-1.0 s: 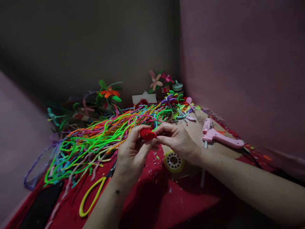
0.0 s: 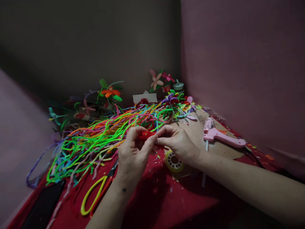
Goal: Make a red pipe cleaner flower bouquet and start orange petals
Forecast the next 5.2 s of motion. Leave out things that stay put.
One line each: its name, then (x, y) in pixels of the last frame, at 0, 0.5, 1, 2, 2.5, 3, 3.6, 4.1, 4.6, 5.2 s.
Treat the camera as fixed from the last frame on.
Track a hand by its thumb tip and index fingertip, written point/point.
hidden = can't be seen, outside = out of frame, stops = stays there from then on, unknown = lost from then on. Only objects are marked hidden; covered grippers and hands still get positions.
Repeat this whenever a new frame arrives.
left hand: (156, 137)/(147, 134) (156, 137)/(148, 132) (154, 136)/(149, 133) (156, 139)/(148, 129) (142, 138)/(145, 136) (133, 132)/(133, 136) (146, 139)/(145, 134) (149, 139)/(149, 142) (142, 132)/(140, 129) (147, 132)/(147, 130)
right hand: (153, 140)/(157, 138) (156, 138)/(160, 136) (154, 141)/(156, 139) (155, 140)/(158, 140) (158, 137)/(158, 140) (160, 136)/(160, 140) (161, 137)/(159, 143) (159, 142)/(157, 149) (155, 139)/(160, 136) (156, 138)/(162, 136)

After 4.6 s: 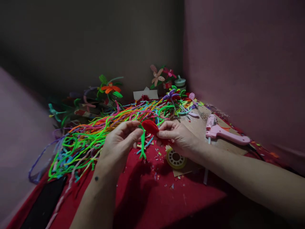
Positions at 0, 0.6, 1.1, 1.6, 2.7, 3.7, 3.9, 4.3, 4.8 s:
red pipe cleaner flower: (150, 127) (153, 128) (153, 129) (150, 131) (151, 133) (153, 135) (153, 135) (156, 128) (164, 110)
left hand: (143, 129)/(140, 125) (147, 128)/(148, 126) (149, 130)/(148, 125) (155, 132)/(150, 124) unknown
right hand: (156, 135)/(162, 133) (158, 135)/(163, 133) (159, 136)/(165, 132) (158, 141)/(161, 135) (153, 143)/(155, 143) (153, 142)/(153, 146) (154, 143)/(153, 147) (155, 140)/(153, 139) (159, 119)/(160, 117)

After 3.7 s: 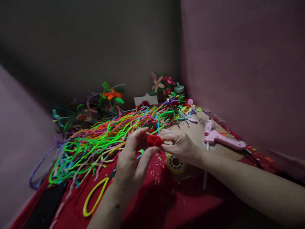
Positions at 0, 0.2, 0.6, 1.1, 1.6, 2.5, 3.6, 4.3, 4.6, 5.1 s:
red pipe cleaner flower: (154, 141) (154, 140) (157, 134) (165, 117) (162, 126) (162, 127) (164, 125) (166, 122) stops
thin dark stem wire: hidden hidden hidden hidden hidden hidden (140, 165) (136, 137) (137, 142) (145, 150)
left hand: (153, 148)/(150, 130) (153, 148)/(156, 137) (151, 140)/(150, 129) (140, 141)/(142, 143) (133, 150)/(138, 149) (134, 151)/(137, 153) (126, 164)/(125, 172) (139, 145)/(140, 149) (138, 143)/(138, 135) (138, 148)/(144, 143)
right hand: (154, 147)/(154, 152) (155, 148)/(154, 152) (156, 145)/(154, 144) (159, 125)/(160, 123) (159, 135)/(158, 131) (160, 136)/(159, 132) (160, 134)/(161, 131) (163, 130)/(162, 127) stops

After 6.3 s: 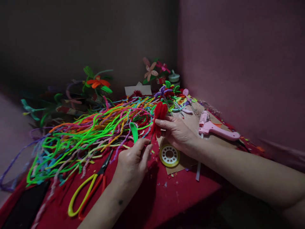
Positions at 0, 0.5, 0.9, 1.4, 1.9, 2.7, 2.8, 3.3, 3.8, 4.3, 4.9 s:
red pipe cleaner flower: (160, 113) (160, 114) (160, 113) (160, 114) (158, 116) (158, 118) (157, 119) (158, 117) (159, 117) (158, 117) (161, 116)
left hand: (150, 147)/(152, 147) (152, 146)/(154, 148) (152, 147)/(153, 148) (152, 147)/(153, 150) (153, 144)/(152, 147) (148, 145)/(153, 127) (148, 145)/(153, 127) (149, 145)/(150, 129) (153, 142)/(151, 135) (146, 138)/(146, 132) (158, 134)/(155, 122)
right hand: (155, 122)/(154, 119) (155, 122)/(154, 120) (155, 122)/(154, 119) (155, 123)/(154, 120) (154, 126)/(153, 123) (153, 128)/(153, 126) (153, 130)/(154, 128) (153, 128)/(153, 126) (154, 127)/(154, 126) (151, 129)/(151, 127) (154, 126)/(155, 126)

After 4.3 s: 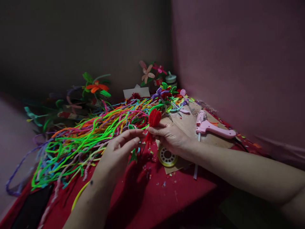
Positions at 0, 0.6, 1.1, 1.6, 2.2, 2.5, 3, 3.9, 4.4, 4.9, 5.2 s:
red pipe cleaner flower: (154, 119) (157, 118) (158, 118) (156, 119) (156, 121) (153, 126) (152, 126) (156, 124) (155, 126) (152, 130) (136, 120)
left hand: (143, 139)/(143, 134) (156, 134)/(152, 123) (154, 136)/(155, 129) (152, 134)/(152, 133) (156, 133)/(154, 130) (151, 138)/(154, 138) (149, 136)/(146, 140) (150, 138)/(155, 138) (154, 137)/(154, 149) (154, 138)/(154, 145) (134, 134)/(135, 138)
right hand: (148, 130)/(148, 128) (150, 128)/(152, 127) (152, 128)/(153, 128) (150, 130)/(150, 126) (151, 132)/(149, 129) (148, 141)/(152, 142) (147, 135)/(143, 121) (147, 129)/(150, 130) (147, 133)/(150, 132) (151, 121)/(152, 131) (154, 117)/(151, 119)

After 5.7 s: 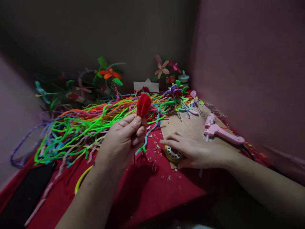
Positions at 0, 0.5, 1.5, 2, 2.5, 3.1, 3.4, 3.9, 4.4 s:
red pipe cleaner flower: (143, 106) (143, 107) (141, 103) (149, 108) (146, 110) (158, 116) (160, 117) (160, 115) (167, 122)
yellowish tape roll with white core: (174, 152) (176, 141) (173, 131) (174, 138) hidden hidden hidden hidden hidden
left hand: (146, 120)/(142, 126) (146, 119)/(144, 125) (143, 117)/(152, 121) (148, 118)/(156, 124) (150, 120)/(149, 128) (161, 125)/(158, 134) (163, 128)/(162, 136) (158, 126)/(158, 134) (165, 138)/(161, 145)
right hand: (179, 166)/(160, 145) (179, 152)/(166, 122) (178, 126)/(158, 122) (163, 126)/(161, 136) (165, 124)/(165, 130) (158, 126)/(160, 133) (159, 126)/(161, 134) (159, 127)/(151, 127) (166, 133)/(160, 131)

